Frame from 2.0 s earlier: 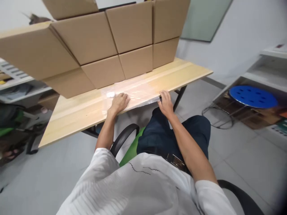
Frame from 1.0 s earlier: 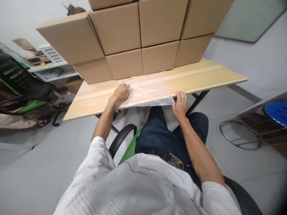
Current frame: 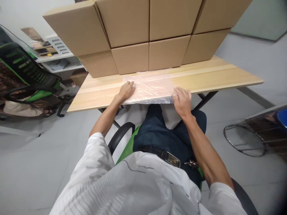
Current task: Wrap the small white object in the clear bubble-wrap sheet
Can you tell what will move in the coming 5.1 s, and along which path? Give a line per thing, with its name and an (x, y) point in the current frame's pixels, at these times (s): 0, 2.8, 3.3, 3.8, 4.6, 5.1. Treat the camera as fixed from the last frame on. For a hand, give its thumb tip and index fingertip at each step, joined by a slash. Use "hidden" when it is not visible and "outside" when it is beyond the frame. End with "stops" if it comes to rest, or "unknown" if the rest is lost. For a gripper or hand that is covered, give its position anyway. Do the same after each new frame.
clear bubble-wrap sheet: (149, 88) (149, 87) (149, 86) (150, 86) (152, 87) (155, 86)
left hand: (134, 87)/(134, 85) (131, 73)/(129, 73) (132, 75)/(131, 75) (133, 81)/(131, 73) (132, 96)/(129, 90) (135, 91)/(131, 83)
right hand: (174, 94)/(171, 90) (169, 94)/(166, 90) (168, 93)/(165, 89) (167, 94)/(166, 90) (174, 92)/(172, 90) (150, 89)/(150, 84)

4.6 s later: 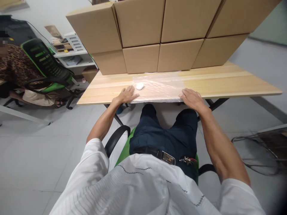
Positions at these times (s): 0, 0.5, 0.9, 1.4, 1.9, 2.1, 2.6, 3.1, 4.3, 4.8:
clear bubble-wrap sheet: (159, 88) (162, 88) (161, 88) (161, 87) (161, 86) (161, 86) (162, 86) (163, 86) (165, 86) (166, 85)
small white rounded case: (140, 86) (140, 86) (140, 86) (140, 86) (140, 86) (140, 86) (146, 85) stops
left hand: (138, 95)/(136, 89) (141, 91)/(139, 82) (141, 91)/(138, 85) (142, 90)/(139, 84) (142, 89)/(140, 84) (143, 89)/(140, 84) (147, 80)/(148, 83) (150, 86)/(145, 84) (139, 78)/(139, 80) unknown
right hand: (180, 94)/(179, 93) (157, 90)/(157, 85) (165, 88)/(168, 83) (172, 87)/(177, 82) (179, 86)/(185, 82) (182, 85)/(188, 82) (154, 84)/(155, 80) (176, 83)/(179, 80) (155, 88)/(154, 81) (138, 103)/(134, 95)

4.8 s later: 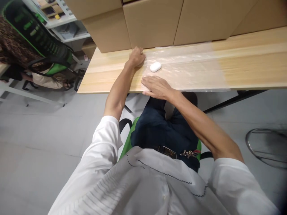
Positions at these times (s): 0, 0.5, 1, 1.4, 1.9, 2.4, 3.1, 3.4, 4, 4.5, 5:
right hand: (143, 92)/(139, 82) (145, 93)/(140, 85) (145, 92)/(140, 84) (146, 92)/(139, 85) (147, 92)/(139, 86) (148, 92)/(140, 88) (146, 90)/(140, 88) (141, 93)/(138, 85) (152, 97)/(148, 88) (155, 93)/(149, 84) (168, 66)/(164, 62)

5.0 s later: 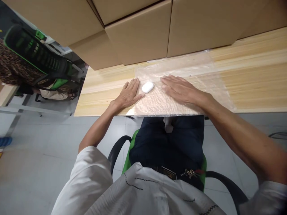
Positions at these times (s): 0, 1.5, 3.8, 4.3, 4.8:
clear bubble-wrap sheet: (179, 85) (175, 86) (169, 86) stops
left hand: (145, 95)/(141, 80) (143, 94)/(140, 75) (143, 97)/(142, 79) (136, 100)/(143, 81) (138, 95)/(143, 83)
right hand: (161, 86)/(158, 78) (191, 65)/(195, 56) (209, 81)/(211, 69) (207, 84)/(211, 68) (207, 80)/(209, 69)

